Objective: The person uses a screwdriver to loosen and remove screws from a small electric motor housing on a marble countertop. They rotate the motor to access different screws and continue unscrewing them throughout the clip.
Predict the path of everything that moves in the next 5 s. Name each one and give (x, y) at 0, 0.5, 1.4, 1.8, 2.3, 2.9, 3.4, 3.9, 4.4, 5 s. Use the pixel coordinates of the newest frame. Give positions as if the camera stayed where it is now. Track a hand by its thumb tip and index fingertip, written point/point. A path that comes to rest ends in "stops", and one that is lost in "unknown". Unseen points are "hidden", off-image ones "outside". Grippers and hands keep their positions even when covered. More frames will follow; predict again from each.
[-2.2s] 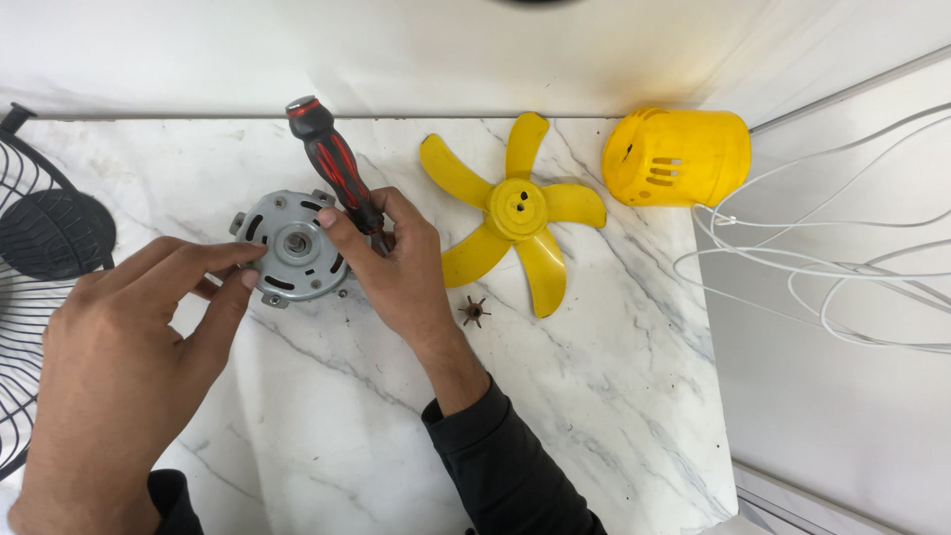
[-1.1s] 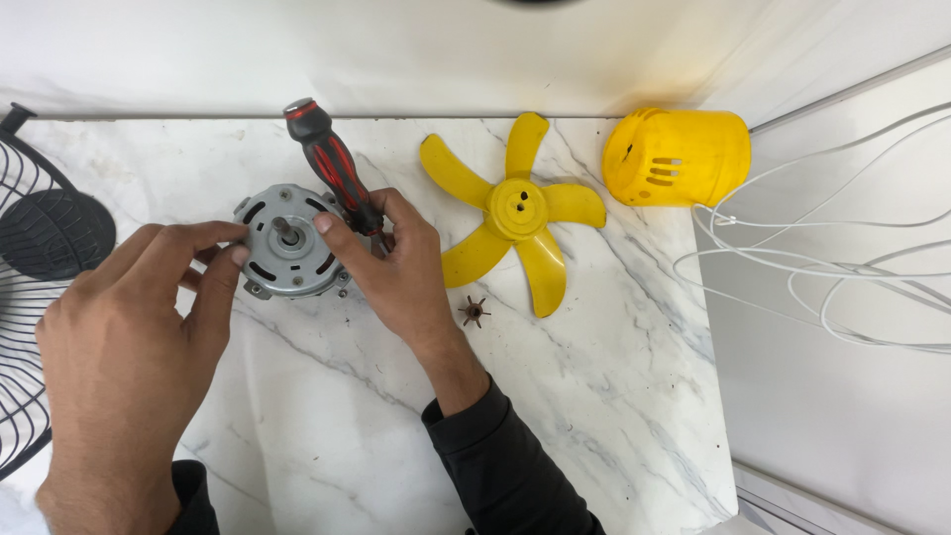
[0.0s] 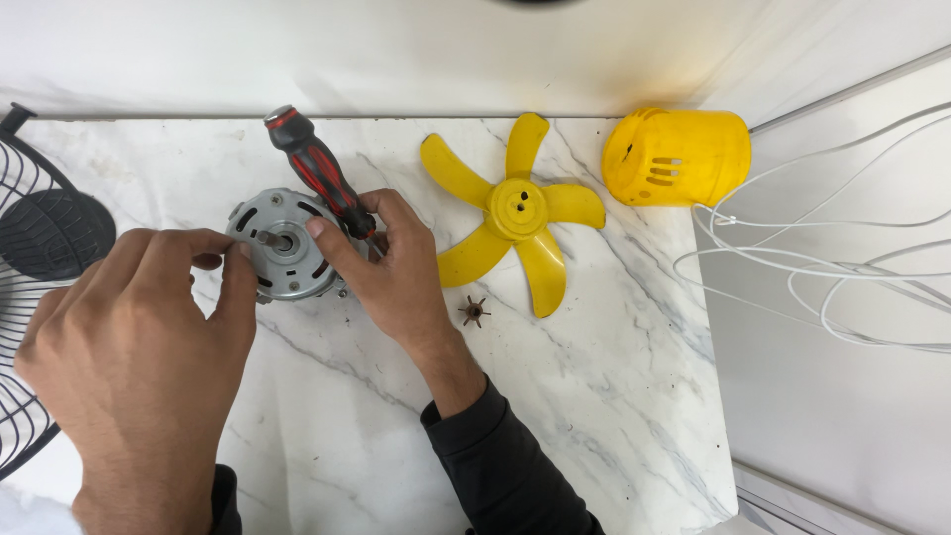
gray electric motor: (284, 245) (289, 245) (263, 245) (274, 249) (259, 238) (288, 242) stops
red and black screwdriver: (325, 177) (347, 179) (268, 166) (304, 171) (325, 208) (381, 191) (394, 182) (400, 194) (372, 197) (387, 215)
left hand: (226, 254)/(205, 274) (243, 250)/(234, 242) (252, 258)/(231, 245) (276, 285)/(251, 273) (271, 292)/(261, 274) (317, 295)/(292, 289) (329, 295)/(308, 294) (341, 298)/(318, 274) (339, 293)/(311, 279) (339, 289)/(323, 273)
right hand: (314, 226)/(341, 224) (316, 227)/(359, 198) (274, 260)/(294, 207) (301, 267)/(313, 224) (280, 289)/(294, 254) (321, 265)/(338, 229) (335, 263)/(358, 226) (336, 269)/(363, 248) (327, 273)/(350, 239) (334, 287)/(380, 207)

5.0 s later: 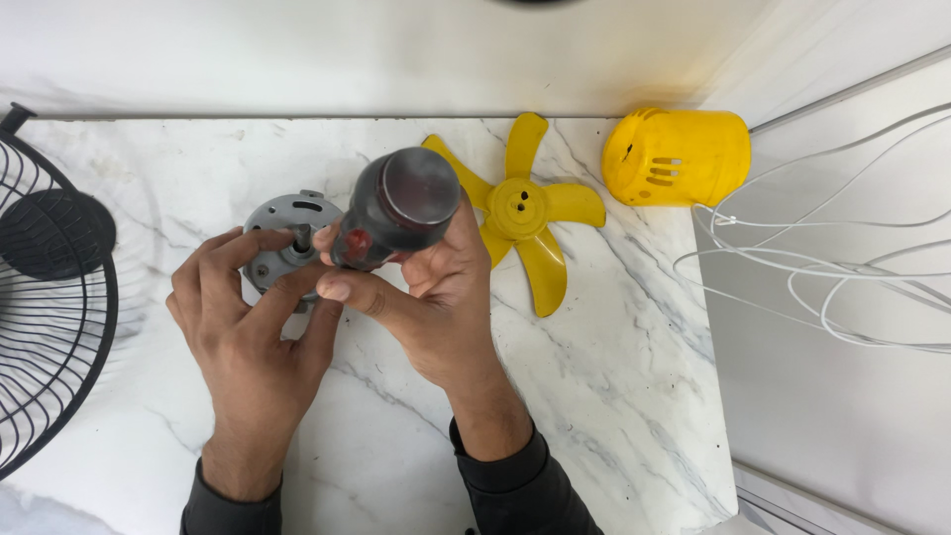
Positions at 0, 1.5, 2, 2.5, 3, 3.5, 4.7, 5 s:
gray electric motor: (293, 242) (266, 250) (277, 250) (271, 247) (264, 253) (279, 247) (275, 248) (269, 250)
red and black screwdriver: (389, 214) (327, 226) (365, 175) (320, 175) (308, 215) (365, 199) (332, 175) (319, 185)
left hand: (340, 288)/(324, 272) (324, 288)/(299, 287) (313, 310)/(312, 279) (326, 291)/(316, 273) (319, 292)/(298, 267) (316, 302)/(306, 279) stops
right hand: (336, 288)/(382, 206) (315, 300)/(341, 251) (340, 258)/(367, 212) (318, 274)/(339, 217) (304, 295)/(324, 253) (319, 279)/(336, 235) (332, 268)/(345, 230) (314, 282)/(313, 226)

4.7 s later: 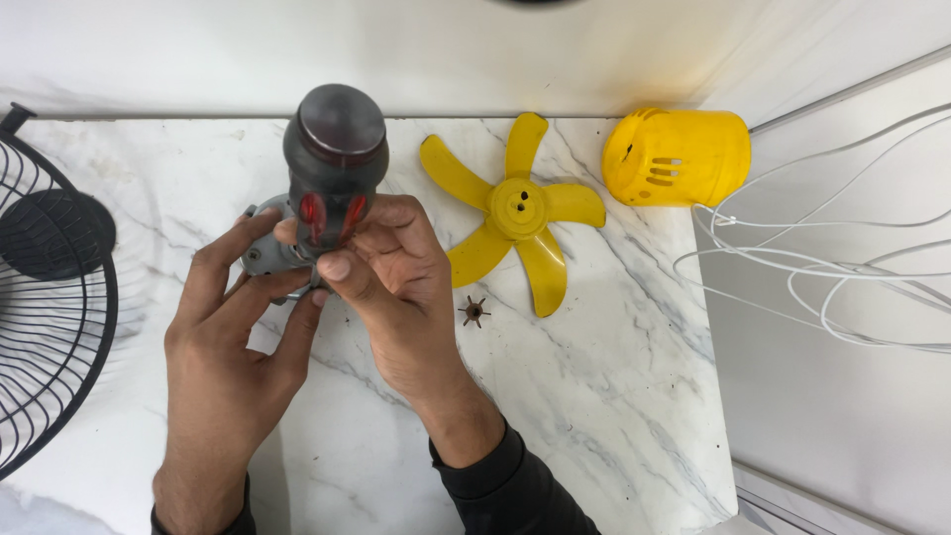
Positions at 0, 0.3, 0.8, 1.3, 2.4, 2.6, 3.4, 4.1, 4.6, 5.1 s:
gray electric motor: (276, 248) (271, 250) (271, 255) (260, 254) (283, 247) (294, 242) (297, 244) (300, 245) (312, 238) (330, 234)
red and black screwdriver: (334, 175) (321, 186) (317, 185) (318, 206) (369, 189) (367, 176) (441, 190) (417, 178) (391, 208) (410, 206)
left hand: (316, 304)/(310, 278) (319, 300)/(307, 277) (314, 306)/(310, 275) (313, 297)/(297, 283) (330, 292)/(305, 282) (329, 295)/(317, 269) (322, 301)/(312, 278) (326, 290)/(298, 281) (324, 287)/(320, 269) (344, 286)/(320, 271)
right hand: (334, 269)/(346, 230) (316, 282)/(315, 226) (312, 275)/(341, 249) (301, 292)/(329, 248) (319, 275)/(350, 230) (330, 262)/(350, 223) (342, 261)/(347, 212) (388, 234)/(384, 190) (341, 256)/(364, 211) (366, 244)/(383, 204)

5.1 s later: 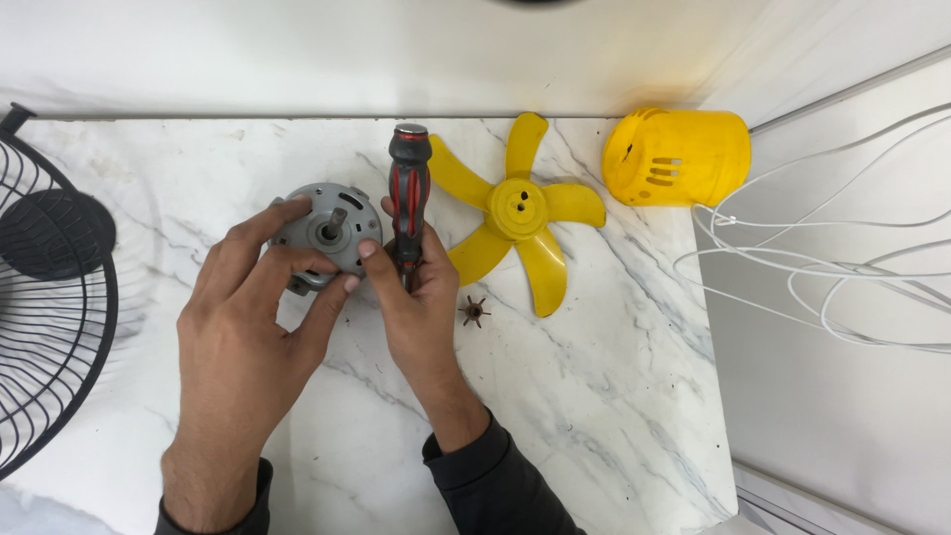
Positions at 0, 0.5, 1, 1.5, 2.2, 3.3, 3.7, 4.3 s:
red and black screwdriver: (409, 205) (424, 199) (433, 196) (471, 179) (492, 190) (478, 226) (473, 227) (451, 240)
left hand: (343, 285)/(319, 271) (340, 287)/(328, 272) (333, 288)/(323, 268) (340, 296)/(331, 265) (337, 299)/(331, 265) (343, 290)/(324, 263) (371, 290)/(341, 259) (376, 286)/(355, 254)
right hand: (365, 244)/(382, 204) (394, 241)/(422, 212) (423, 233)/(421, 202) (422, 241)/(424, 206) (440, 229)/(445, 205) (394, 263)/(425, 224) (386, 266)/(426, 232) (375, 282)/(411, 241)

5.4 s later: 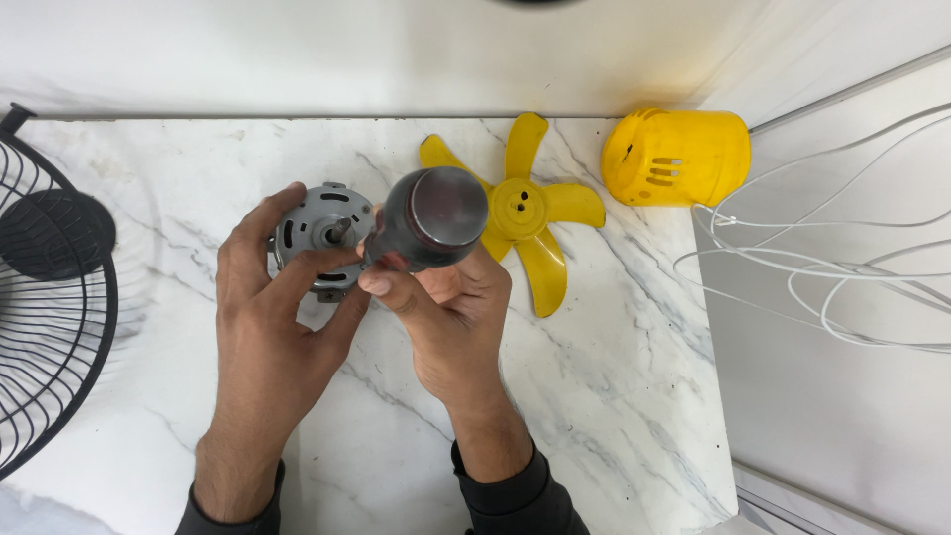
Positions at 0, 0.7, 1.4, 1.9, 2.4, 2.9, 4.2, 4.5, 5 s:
gray electric motor: (327, 236) (327, 238) (309, 227) (310, 232) (320, 235) (319, 237) (323, 235) (317, 234) (309, 233)
red and black screwdriver: (421, 224) (439, 203) (377, 235) (373, 180) (415, 178) (405, 181) (363, 180) stops
left hand: (374, 287)/(355, 257) (364, 285)/(359, 263) (334, 296)/(333, 275) (349, 294)/(336, 273) (355, 290)/(335, 266) (345, 299)/(336, 269) (331, 288)/(322, 268) (318, 281)/(305, 260) (273, 265)/(260, 252)
right hand: (366, 282)/(388, 239) (372, 273)/(415, 216) (339, 294)/(394, 250) (347, 275)/(384, 220) (361, 268)/(395, 230) (359, 269)/(395, 232) (403, 225)/(400, 209) (374, 229)/(377, 216) (309, 286)/(328, 226)

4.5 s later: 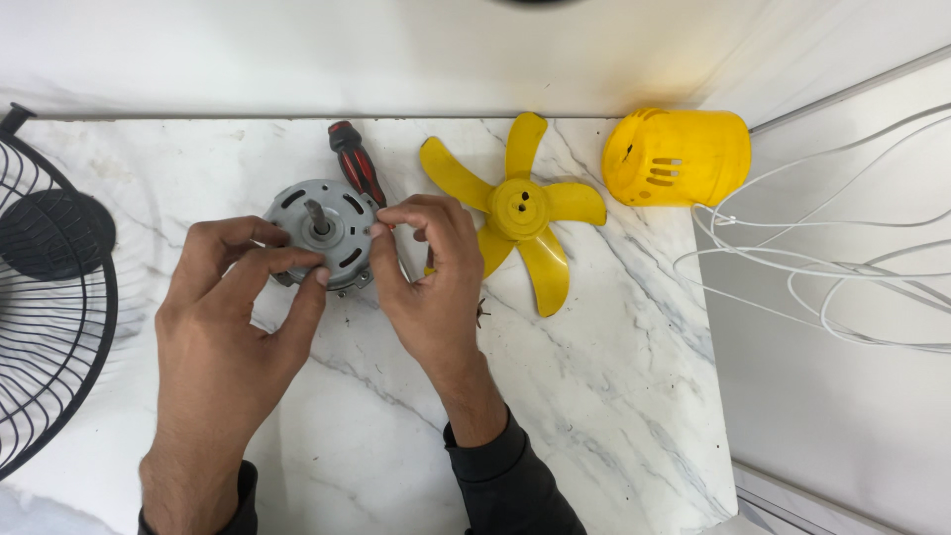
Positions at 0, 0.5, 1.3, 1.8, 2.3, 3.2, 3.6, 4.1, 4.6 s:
gray electric motor: (321, 233) (313, 232) (303, 240) (303, 243) (305, 244) (304, 244) (306, 242) (315, 242) (308, 243)
left hand: (321, 280)/(309, 260) (277, 264)/(264, 251) (253, 243)/(234, 248) (246, 242)/(238, 262) (251, 241)/(238, 252) (244, 229)/(227, 239) (248, 226)/(239, 241) (256, 223)/(257, 224) (247, 226)/(247, 222)
right hand: (377, 228)/(381, 215) (312, 285)/(332, 225) (289, 300)/(324, 223) (296, 306)/(321, 235) (292, 304)/(317, 236) (295, 305)/(316, 239) (290, 301)/(319, 238) (296, 301)/(326, 243) (293, 302)/(320, 248)

